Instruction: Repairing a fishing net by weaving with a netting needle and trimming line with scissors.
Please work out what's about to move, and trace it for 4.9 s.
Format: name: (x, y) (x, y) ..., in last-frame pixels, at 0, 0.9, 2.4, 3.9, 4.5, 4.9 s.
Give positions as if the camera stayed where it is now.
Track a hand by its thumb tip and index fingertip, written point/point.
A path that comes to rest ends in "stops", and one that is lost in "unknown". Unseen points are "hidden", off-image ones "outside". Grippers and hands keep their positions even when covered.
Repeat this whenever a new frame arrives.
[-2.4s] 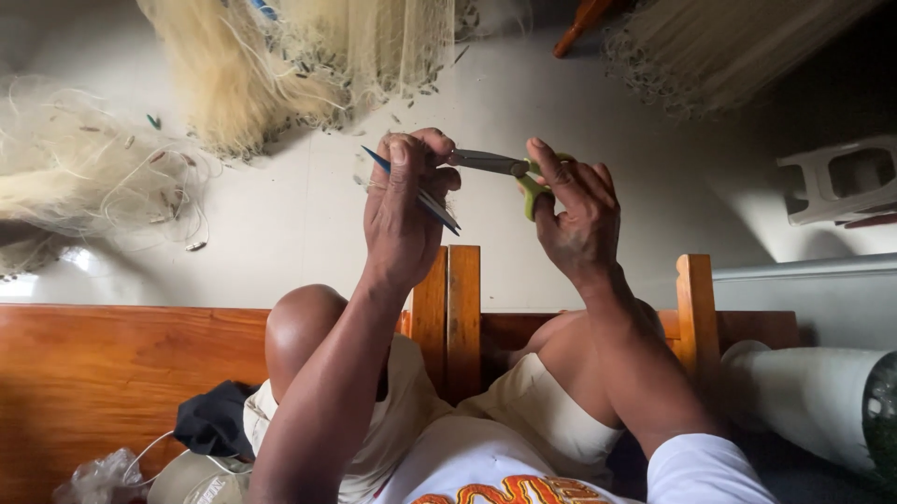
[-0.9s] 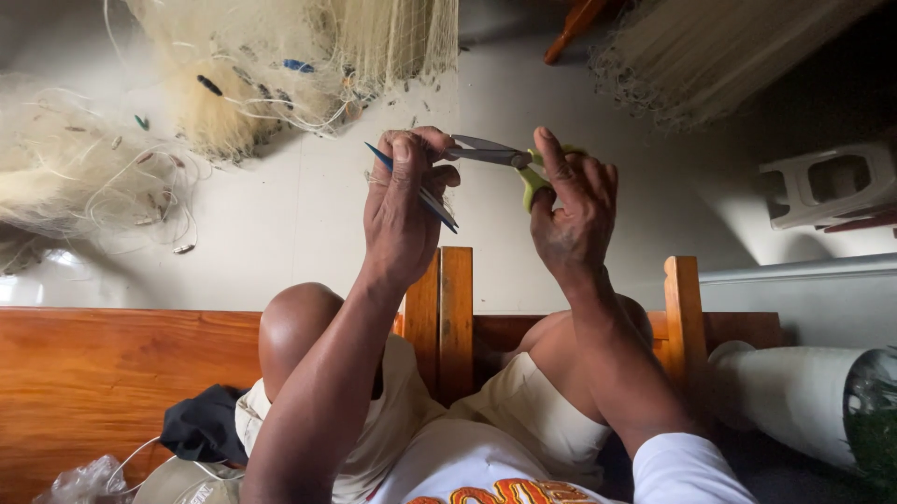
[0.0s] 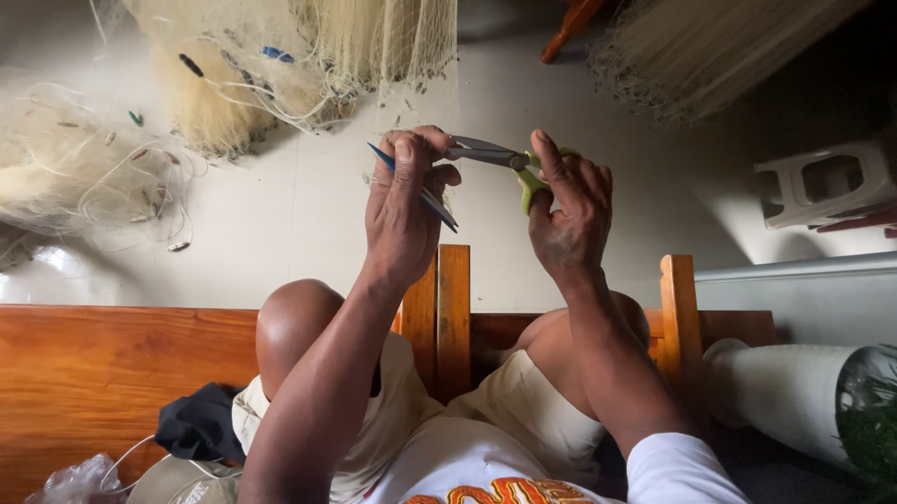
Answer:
green-handled scissors: (517, 161) (511, 164) (458, 301) stops
blue netting needle: (413, 186) (412, 179) (458, 180) (769, 151) (554, 189) (536, 199)
pale fishing net with sinkers: (416, 67) (417, 64) (443, 58) (470, 81) (471, 81) (460, 82)
left hand: (401, 146)/(425, 149) (399, 136)/(423, 141) (475, 176)/(477, 150) (487, 186)/(478, 177) (503, 196)/(487, 183) (493, 190)/(473, 179)
right hand: (533, 175)/(538, 134) (508, 189)/(520, 147) (464, 181)/(454, 164) (841, 137)/(802, 118) (510, 206)/(520, 169) (503, 190)/(500, 176)

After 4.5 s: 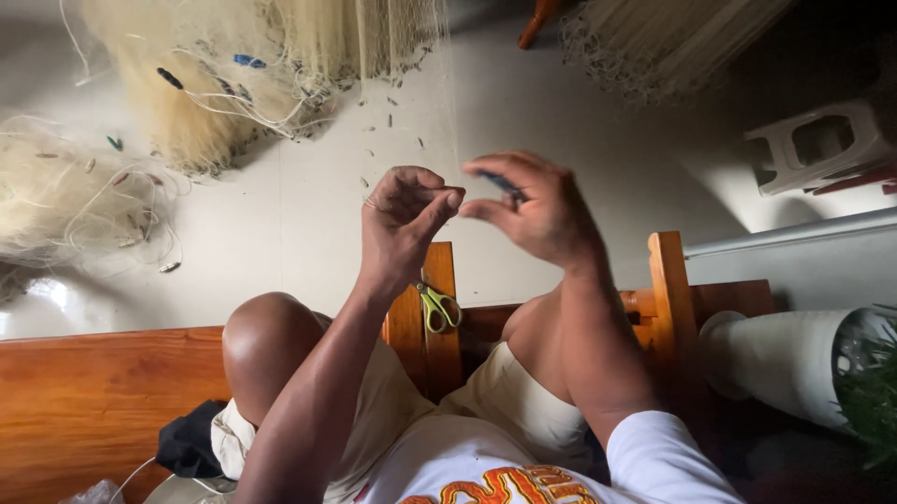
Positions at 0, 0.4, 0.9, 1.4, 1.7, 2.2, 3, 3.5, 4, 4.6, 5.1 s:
blue netting needle: (505, 186) (487, 198) (516, 186) (509, 182) (505, 169) (516, 161) (512, 162) (473, 188) (457, 246) (481, 250) (478, 251)
pale fishing net with sinkers: (411, 84) (398, 86) (405, 86) (407, 85) (413, 83) (415, 78) (400, 82) (378, 108) (378, 144) (406, 160) (389, 161)
left hand: (457, 197)/(441, 184) (447, 191)/(427, 182) (447, 192)/(426, 181) (439, 190)/(427, 179) (437, 187)/(447, 164) (415, 176)/(435, 174) (375, 173)/(390, 173) (365, 224)/(387, 228) (407, 260)/(385, 269) (430, 267)/(409, 278) (428, 266)/(408, 275)
right hand: (462, 208)/(468, 169) (454, 192)/(448, 178) (470, 193)/(474, 180) (469, 181)/(470, 176) (474, 169)/(475, 169) (478, 158)/(478, 152) (476, 157)/(474, 156) (436, 196)/(433, 193) (418, 250)/(416, 251) (445, 256)/(444, 258) (443, 258)/(443, 262)

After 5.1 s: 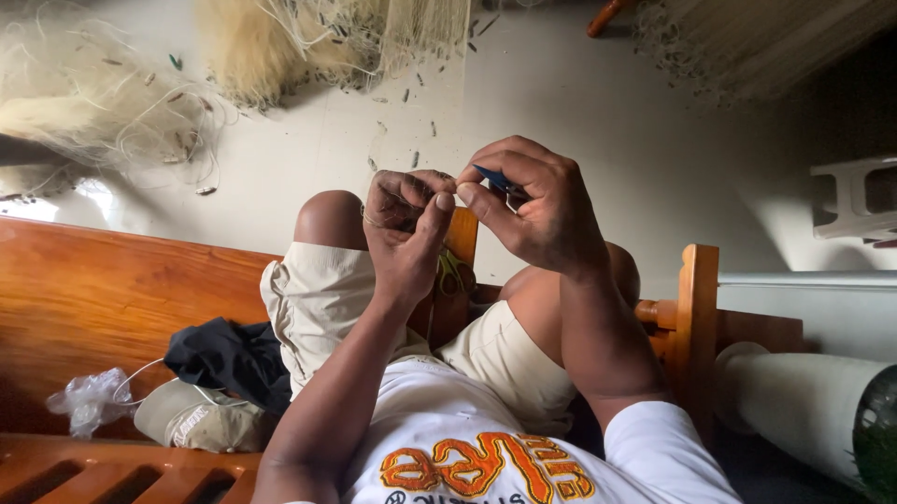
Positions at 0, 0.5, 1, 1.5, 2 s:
blue netting needle: (502, 182) (498, 183) (503, 180) (478, 199) (469, 213)
pale fishing net with sinkers: (429, 70) (424, 71) (412, 78) (423, 81) (445, 75)
left hand: (448, 194)/(426, 201) (444, 194)/(424, 202) (430, 199)/(404, 212) (444, 217)/(412, 221) (465, 213)/(442, 214)
right hand: (464, 183)/(464, 187) (461, 186)/(460, 191) (510, 167)/(468, 152) (466, 196)/(463, 195) (453, 251)/(445, 243)

